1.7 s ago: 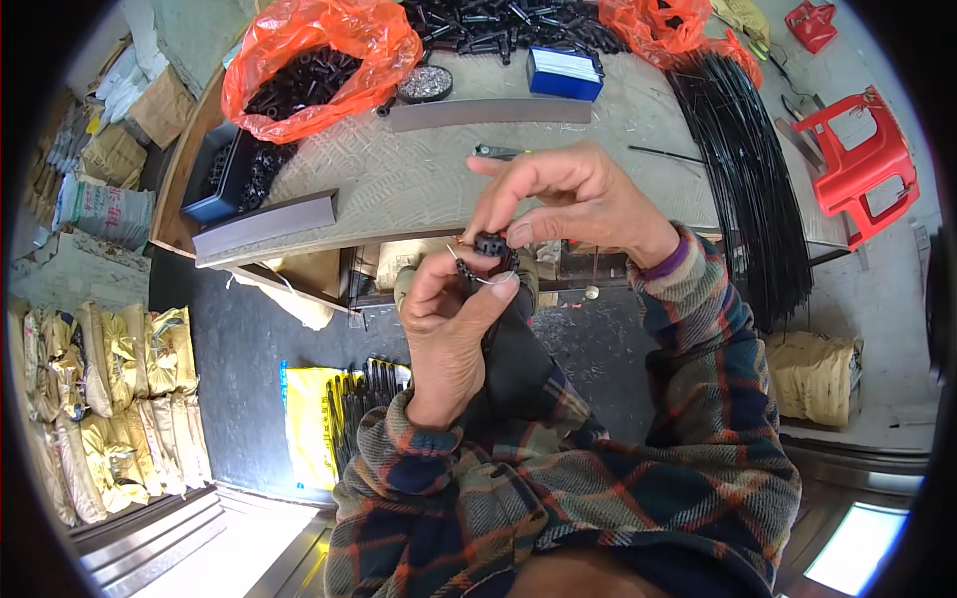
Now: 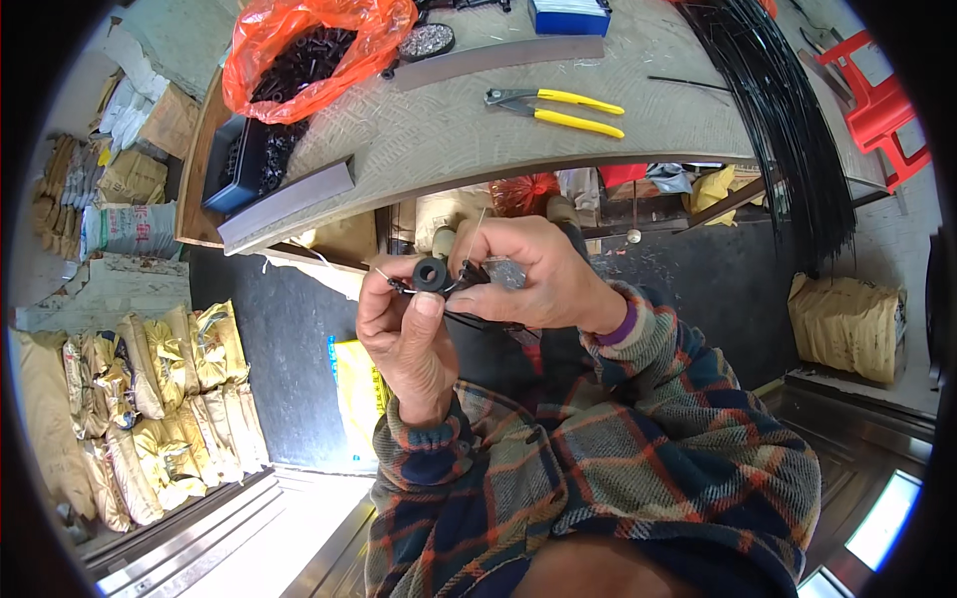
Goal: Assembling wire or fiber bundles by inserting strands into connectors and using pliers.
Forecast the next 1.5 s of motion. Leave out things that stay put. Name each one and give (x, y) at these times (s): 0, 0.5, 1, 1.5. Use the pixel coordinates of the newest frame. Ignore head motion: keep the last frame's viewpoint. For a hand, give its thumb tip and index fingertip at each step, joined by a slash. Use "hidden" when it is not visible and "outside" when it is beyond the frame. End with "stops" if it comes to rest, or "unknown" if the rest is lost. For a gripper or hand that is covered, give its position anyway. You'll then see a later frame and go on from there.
black cylindrical plastic connector: (431, 275) (428, 343) (415, 319) (393, 332)
bundle of black strands threaded on a wire: (467, 278) (449, 339) (392, 328) hidden
left hand: (430, 299)/(415, 269) (420, 361)/(423, 328) (408, 342)/(401, 316) (409, 336)/(383, 300)
right hand: (461, 311)/(474, 280) (461, 374)/(459, 334) (427, 336)/(433, 299) (426, 354)/(412, 308)

